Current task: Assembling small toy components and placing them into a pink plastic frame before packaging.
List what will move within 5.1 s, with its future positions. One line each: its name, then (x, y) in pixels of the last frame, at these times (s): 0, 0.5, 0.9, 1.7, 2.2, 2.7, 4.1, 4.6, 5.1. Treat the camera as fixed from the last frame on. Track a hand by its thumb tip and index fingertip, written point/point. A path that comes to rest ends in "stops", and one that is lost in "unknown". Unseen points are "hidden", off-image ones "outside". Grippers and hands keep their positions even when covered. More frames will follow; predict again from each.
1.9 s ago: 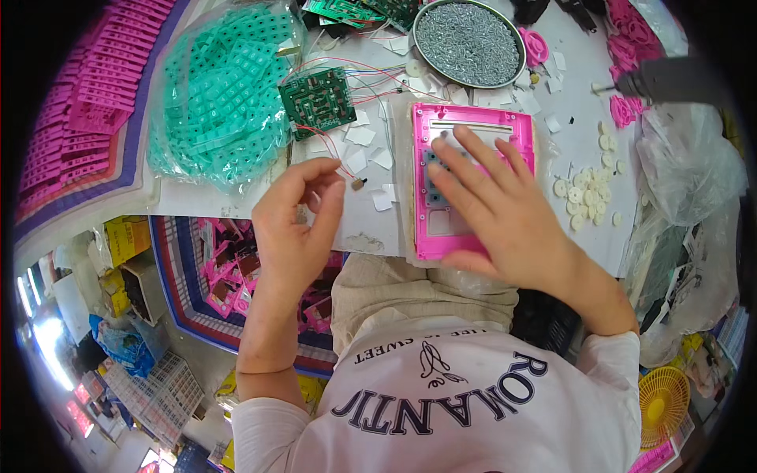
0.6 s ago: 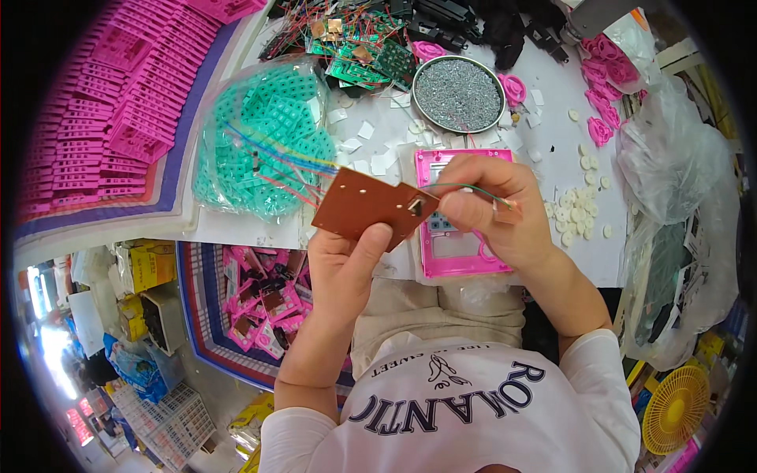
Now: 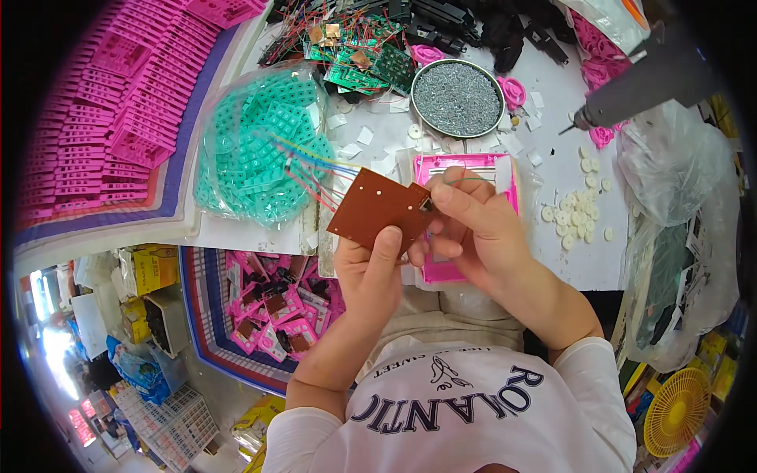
brown and green circuit board with wires: (381, 210) (354, 214) (366, 215) (425, 264) (482, 302) (453, 216) (449, 211) stops
gray electric screwdriver: (651, 83) (651, 83) (651, 83) (651, 83) (651, 83) (651, 83) (651, 83) (613, 132) (599, 207)
left hand: (390, 233)/(401, 206) (354, 221)/(353, 182) (369, 236)/(374, 196) (419, 267)/(425, 253) (454, 326)/(464, 305) (442, 329)/(433, 261) (453, 89)/(441, 88) (474, 222)/(470, 220) (473, 234)/(467, 224)
right hand: (439, 187)/(435, 187) (438, 179)/(427, 194) (442, 166)/(411, 172) (513, 279)/(507, 271) (490, 319)/(475, 277) (461, 207)/(450, 183) (633, 161)/(641, 110) (597, 149)/(552, 78) (556, 236)/(545, 170)

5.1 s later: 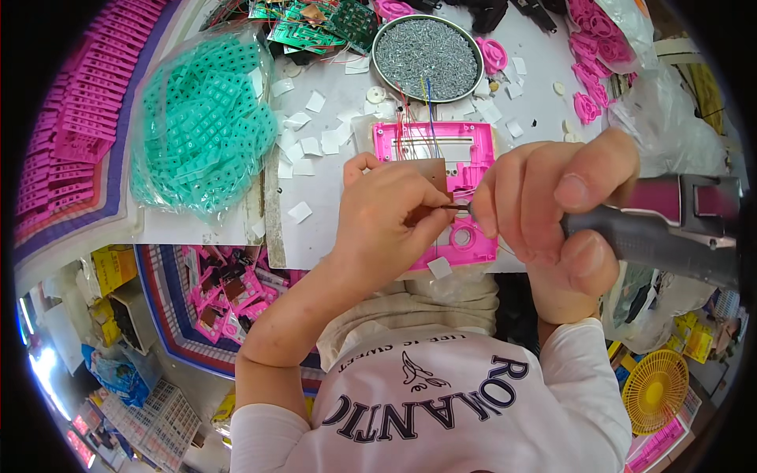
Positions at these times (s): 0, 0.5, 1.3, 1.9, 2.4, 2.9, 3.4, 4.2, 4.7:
gray electric screwdriver: (645, 231) (657, 194) (590, 168) (623, 211) (588, 230) (559, 285) (607, 248) (530, 135) (636, 81)
left hand: (445, 216)/(439, 206) (408, 46)/(398, 42) (408, 215)/(403, 214) (425, 207)/(424, 200) (415, 60)/(403, 56) (397, 81)/(388, 79) (404, 230)/(402, 225) (411, 257)/(408, 227) (424, 240)/(430, 233)
right hand: (582, 260)/(573, 162) (616, 210)/(601, 131) (427, 185)/(450, 152) (546, 251)/(518, 157) (477, 268)/(469, 201) (411, 274)/(425, 245) (496, 324)/(468, 225) (362, 182)/(376, 150) (540, 152)/(562, 123)

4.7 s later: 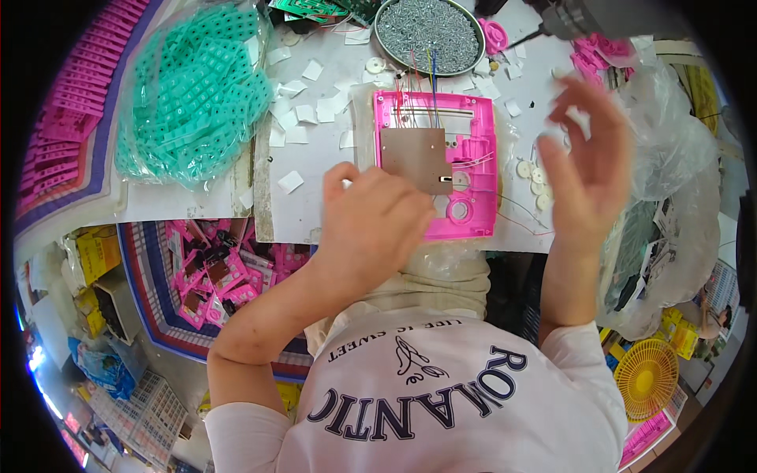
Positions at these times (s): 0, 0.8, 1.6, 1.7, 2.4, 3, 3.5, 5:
left hand: (420, 213)/(426, 205) (406, 215)/(416, 235) (415, 244)/(410, 234) (416, 238)/(411, 228) (405, 232)/(401, 228) (406, 233)/(403, 230) (406, 230)/(407, 224) (401, 197)/(409, 185)
right hand: (547, 121)/(568, 96) (428, 222)/(416, 201) (430, 228)/(415, 204) (432, 223)/(418, 198) (437, 220)/(422, 189) (435, 221)/(424, 191) (439, 213)/(434, 192) (425, 220)/(424, 208)

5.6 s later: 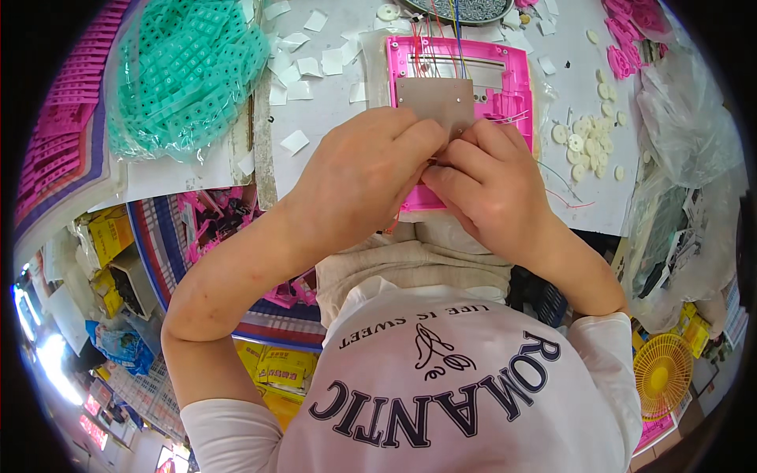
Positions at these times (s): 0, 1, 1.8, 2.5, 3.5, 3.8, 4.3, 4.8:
left hand: (416, 160)/(428, 148) (386, 216)/(380, 211) (394, 128)/(399, 121) (402, 186)/(415, 156) (456, 245)/(479, 208) (459, 246)/(478, 212) (417, 36)/(405, 23) (430, 52)/(435, 36)
right hand: (448, 194)/(440, 177) (454, 203)/(433, 169) (457, 220)/(436, 178) (516, 192)/(514, 174) (514, 242)/(507, 192) (508, 150)/(507, 134) (445, 89)/(440, 76) (463, 53)/(451, 29)

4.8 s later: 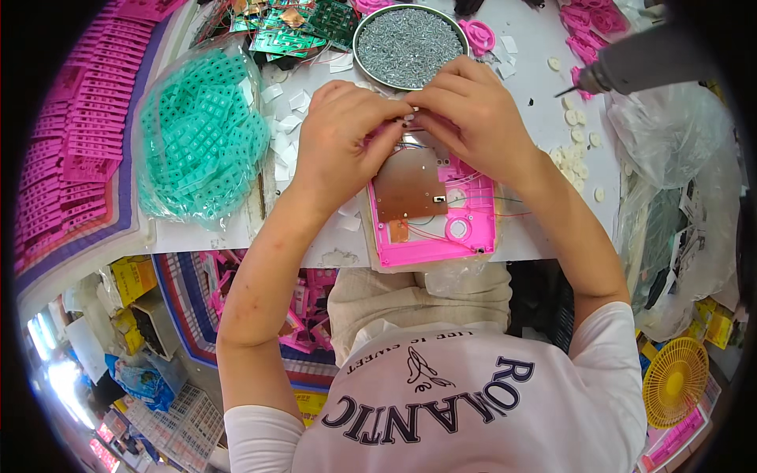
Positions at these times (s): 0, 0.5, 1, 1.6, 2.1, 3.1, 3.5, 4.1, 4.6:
left hand: (397, 125)/(399, 110) (401, 132)/(393, 122) (399, 132)/(394, 125) (434, 151)/(434, 146) (438, 160)/(431, 153) (424, 139)/(416, 136) (431, 135)/(422, 132) (333, 155)/(332, 136) (389, 132)/(383, 113)
right hand: (425, 120)/(411, 102) (424, 125)/(424, 105) (439, 119)/(440, 110) (465, 204)/(461, 195) (465, 189)/(465, 177) (466, 189)/(458, 170) (464, 192)/(448, 158) (460, 213)/(447, 160) (457, 184)/(444, 151)

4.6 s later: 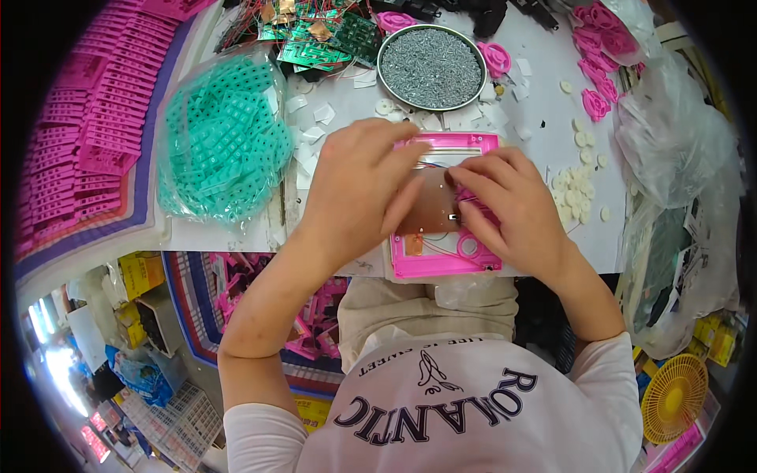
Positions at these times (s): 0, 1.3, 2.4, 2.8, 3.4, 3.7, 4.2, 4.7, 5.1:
long black plastic part: hidden hidden (448, 185) (448, 188) (443, 189) (442, 190) (439, 202) (431, 212) (426, 216)
left hand: (409, 149)/(404, 131) (415, 181)/(418, 176) (413, 168)/(412, 161) (407, 167)/(407, 162) (415, 176)/(416, 165) (414, 178)/(419, 167) (406, 192)/(413, 184) (426, 184)/(413, 179) (420, 191)/(410, 190)
right hand: (470, 202)/(460, 169) (546, 71)/(536, 54) (462, 206)/(439, 160) (467, 211)/(457, 153) (463, 212)/(450, 165) (461, 211)/(446, 168) (464, 215)/(444, 184) (464, 217)/(447, 193) (465, 224)/(446, 194)

